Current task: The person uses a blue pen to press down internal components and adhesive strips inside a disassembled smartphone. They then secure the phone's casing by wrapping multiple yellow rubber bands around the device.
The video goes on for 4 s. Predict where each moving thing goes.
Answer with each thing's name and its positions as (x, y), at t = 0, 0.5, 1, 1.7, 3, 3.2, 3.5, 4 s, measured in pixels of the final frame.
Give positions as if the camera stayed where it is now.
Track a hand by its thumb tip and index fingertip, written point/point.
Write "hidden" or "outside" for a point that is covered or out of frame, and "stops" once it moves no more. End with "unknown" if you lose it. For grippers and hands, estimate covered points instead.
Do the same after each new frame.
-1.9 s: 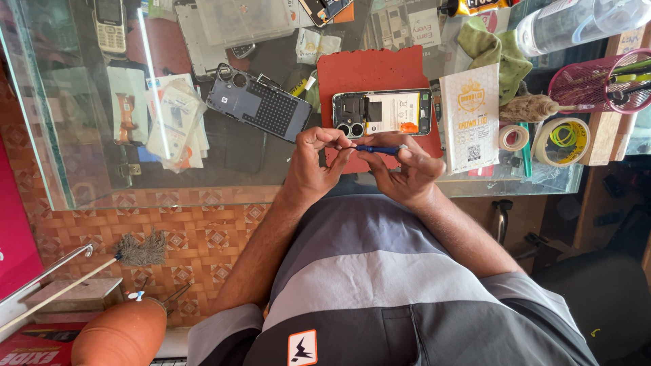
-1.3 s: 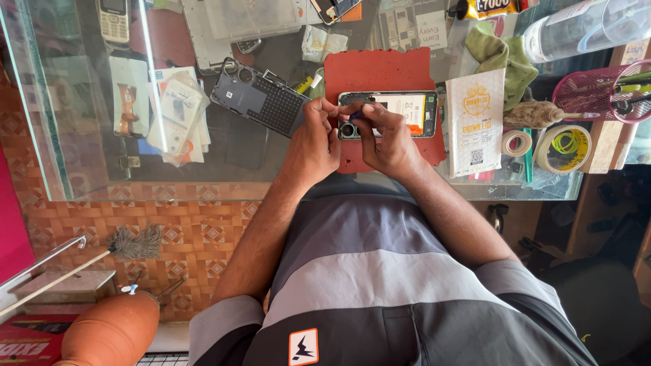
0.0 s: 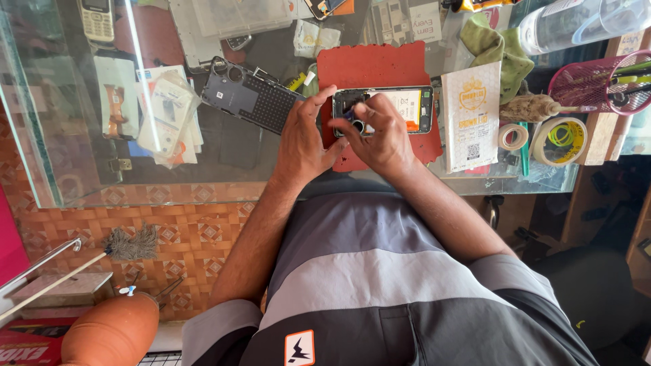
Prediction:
smartphone with open back: (394, 110) (394, 110) (394, 110) (387, 118) (359, 129) stops
blue pen-like screwdriver: (351, 112) (352, 112) (353, 112) (453, 78) stops
left hand: (348, 139)/(324, 93) (347, 137)/(324, 92) (349, 137)/(326, 96) (353, 144)/(344, 106) (358, 110)/(345, 85) (317, 103)/(333, 79) (315, 104)/(336, 88) (317, 103)/(335, 88)
right hand: (337, 121)/(355, 109) (339, 121)/(358, 103) (343, 117)/(359, 104) (416, 117)/(424, 88) (386, 149)/(404, 116) (390, 148)/(405, 116) (389, 148)/(398, 119) (389, 148)/(398, 113)

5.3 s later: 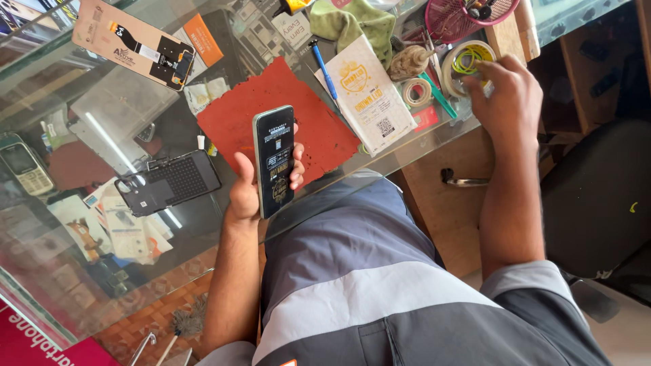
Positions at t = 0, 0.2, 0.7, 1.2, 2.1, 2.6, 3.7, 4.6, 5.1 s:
smartphone with open back: (275, 161) (271, 159) (277, 162) (236, 185) (216, 195) (249, 203) (274, 209) (209, 197) (240, 196)
yellow-green rubber band: hidden hidden hidden hidden (282, 159) (287, 163) (293, 188) (191, 166) (232, 178)
yellow rubber band: (468, 61) (461, 67) (457, 75) (292, 122) (267, 129) stops
left hand: (233, 154)/(295, 131) (242, 147)/(291, 127) (276, 157)/(276, 128) (225, 181)/(248, 147) (203, 207)/(238, 174) (230, 196)/(264, 170) (261, 194)/(299, 209) (141, 183)/(224, 158) (205, 207)/(260, 160)
right hand: (470, 82)/(479, 69) (455, 83)/(465, 71) (460, 88)/(469, 81) (300, 122)/(302, 119) (351, 135)/(345, 160) (276, 199)/(277, 163) (295, 212)/(270, 177) (296, 152)/(293, 143) (288, 145)/(292, 148)

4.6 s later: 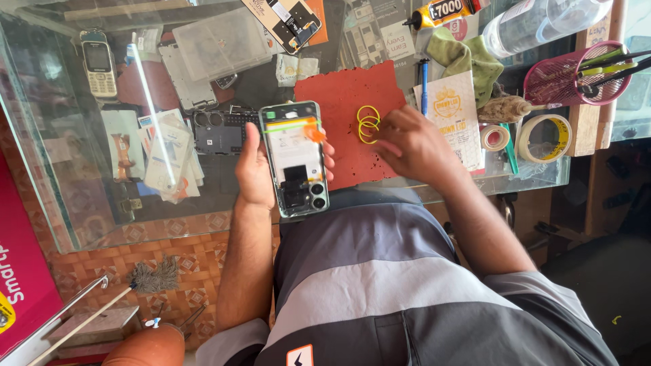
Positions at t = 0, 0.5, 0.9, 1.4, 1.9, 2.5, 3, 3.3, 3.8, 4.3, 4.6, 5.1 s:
smartphone with open back: (294, 159) (327, 167) (251, 171) (360, 176) (362, 175) (316, 147) (364, 191) (359, 197) (280, 146) (318, 156) (282, 160) (306, 150)
yellow-green rubber band: (290, 125) (326, 149) (242, 153) hidden hidden (309, 109) (359, 154) (384, 176) (273, 110) (314, 132) (274, 135) (283, 126)
yellow rubber band: (368, 132) (368, 142) (408, 161) (362, 159) (362, 179) (406, 132) (381, 203) (362, 197) (275, 134) (311, 154) (275, 157) (294, 147)
yellow rubber band: (370, 125) (370, 125) (370, 125) (370, 125) (370, 125) (370, 125) (370, 125) (370, 125) (369, 125) (365, 139) (360, 170) (399, 152)
left hand: (244, 124)/(319, 129) (298, 165)/(352, 141) (200, 161)/(281, 161) (347, 188)/(375, 176) (356, 185)/(359, 174) (283, 138)/(341, 129) (371, 200)/(368, 210) (355, 190)/(368, 207) (230, 132)/(304, 124) (282, 171)/(344, 141) (244, 172)/(317, 162) (307, 167)/(334, 134)
right hand: (376, 147)/(377, 138) (375, 138)/(376, 142) outside/(645, 156) (365, 189)/(362, 172) (362, 211)/(366, 160) (597, 133)/(588, 98) (386, 237)/(370, 165) (375, 198)/(367, 176) (378, 141)/(377, 133) (376, 136)/(377, 143) (436, 165)/(426, 187) (384, 166)/(385, 137)

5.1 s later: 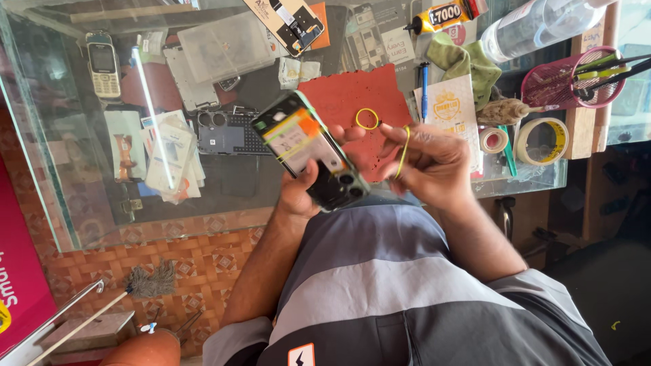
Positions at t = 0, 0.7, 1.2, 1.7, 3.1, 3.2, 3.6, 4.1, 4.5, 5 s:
smartphone with open back: (310, 150) (354, 191) (378, 171) (341, 169) (315, 162) (308, 168) (279, 164) (365, 167) (361, 172) (309, 129)
yellow-green rubber band: (288, 126) (307, 200) (331, 205) (355, 211) (322, 195) (320, 203) (289, 196) (299, 191) (307, 187) (317, 182)
yellow rubber band: (300, 145) (325, 197) (338, 197) (352, 197) (319, 184) (313, 190) (284, 186) (295, 178) (304, 171) (316, 162)
yellow rubber band: (403, 153) (399, 172) (378, 175) (421, 123) (312, 145) (302, 149) (277, 147) (286, 129) (294, 113) (304, 92)
yellow rubber band: (367, 119) (367, 119) (367, 119) (367, 119) (356, 145) (360, 160) (382, 155) (372, 147) (364, 147) (407, 131)
left hand: (311, 167)/(338, 134) (328, 153)/(355, 163) (377, 179)/(380, 187) (285, 144)/(367, 147) (274, 157)/(340, 143) (261, 159)/(330, 154) (220, 150)/(305, 147) (354, 170)/(355, 159) (379, 177)/(359, 173) (266, 127)/(336, 129)
right hand: (388, 166)/(388, 137) (391, 195)/(398, 180) (383, 194)/(401, 161) (531, 111)/(539, 74) (365, 140)/(364, 145) (381, 149)/(373, 166) (539, 148)/(541, 125) (377, 170)/(367, 159) (369, 177)/(365, 155) (497, 122)/(471, 136)

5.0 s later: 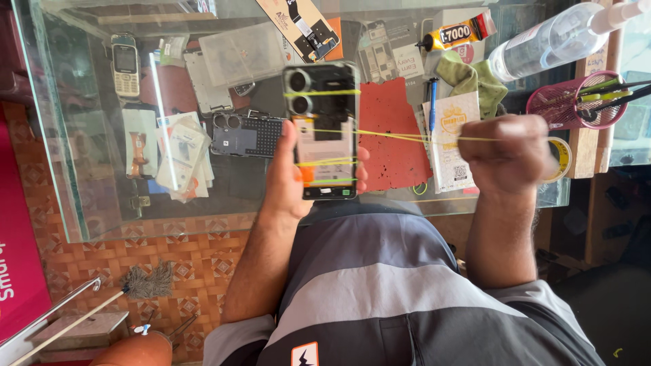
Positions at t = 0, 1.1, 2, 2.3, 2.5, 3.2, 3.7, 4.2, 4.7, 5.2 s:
smartphone with open back: (322, 130) (376, 194) (368, 171) (352, 154) (349, 148) (334, 156) (353, 176) (317, 161) (323, 153) (334, 205)
yellow-green rubber band: (328, 182) hidden hidden (332, 188) (339, 185) (338, 195) (345, 213) (315, 200) (343, 192) (369, 172)
yellow rubber band: (328, 163) hidden hidden (338, 175) (343, 170) (337, 179) (347, 200) (315, 187) (339, 178) (361, 184)
yellow rubber band: (321, 94) hidden (386, 162) (365, 132) (356, 124) (334, 128) (357, 154) (317, 139) (314, 129) (313, 210)
yellow rubber band: (417, 137) (367, 181) (441, 130) (424, 68) stops
yellow rubber band: (420, 188) (420, 188) (420, 188) (420, 188) (420, 188) (416, 209) (413, 224) (392, 189) (410, 180) (406, 175)
left hand: (282, 125)/(348, 132) (371, 213)/(368, 215) (365, 190)/(368, 177) (318, 136)/(362, 158) (316, 134)/(365, 144) (292, 141)/(358, 150) (301, 163)/(380, 172) (261, 155)/(345, 170) (322, 166)/(357, 146) (357, 193)/(359, 135)
right hand: (505, 132)/(479, 145) (378, 221)/(368, 155) (443, 130)/(445, 132) (469, 223)/(461, 219) (438, 240)/(438, 241) (415, 193)/(424, 188) (421, 223)/(422, 219) (462, 196)/(441, 209) (402, 193)/(397, 175) (389, 183)/(380, 176)

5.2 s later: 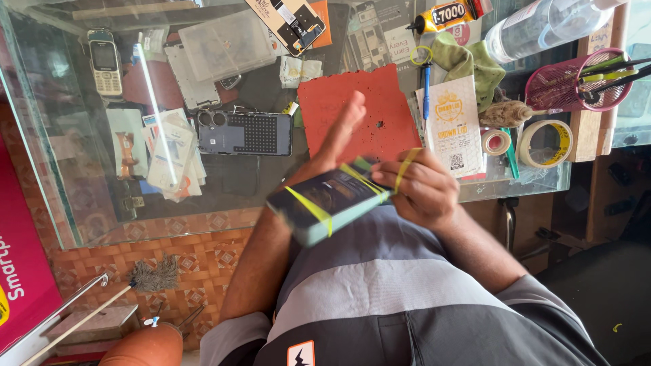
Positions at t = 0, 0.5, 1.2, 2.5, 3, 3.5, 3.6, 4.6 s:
smartphone with open back: (332, 200) (368, 180) (365, 188) (342, 154) (372, 171) (371, 165) (369, 164) (373, 149)
yellow-green rubber band: (366, 166) (398, 145) hidden (343, 197) hidden hidden hidden hidden
yellow rubber band: (359, 178) (385, 170) hidden (342, 180) hidden hidden hidden hidden
yellow rubber band: (310, 206) (338, 212) hidden (341, 122) (379, 163) (388, 158) (385, 146) (380, 144)
yellow rubber band: (405, 168) (441, 172) (376, 178) (416, 151) (398, 143) (410, 156) (401, 158) (391, 173)
left hand: (354, 188)/(355, 128) (347, 191)/(370, 180) (345, 205)/(340, 187) (300, 129)/(362, 130) (363, 193)/(370, 170) (343, 186)/(348, 156) (346, 184)/(348, 154) (362, 175)/(349, 159)
right hand: (388, 177)/(378, 170) (406, 166)/(403, 167) (375, 192)/(380, 184) (393, 165)/(405, 143) (388, 169)/(387, 143) (383, 199)/(395, 153) (378, 208)/(386, 158) (407, 168)/(440, 157)

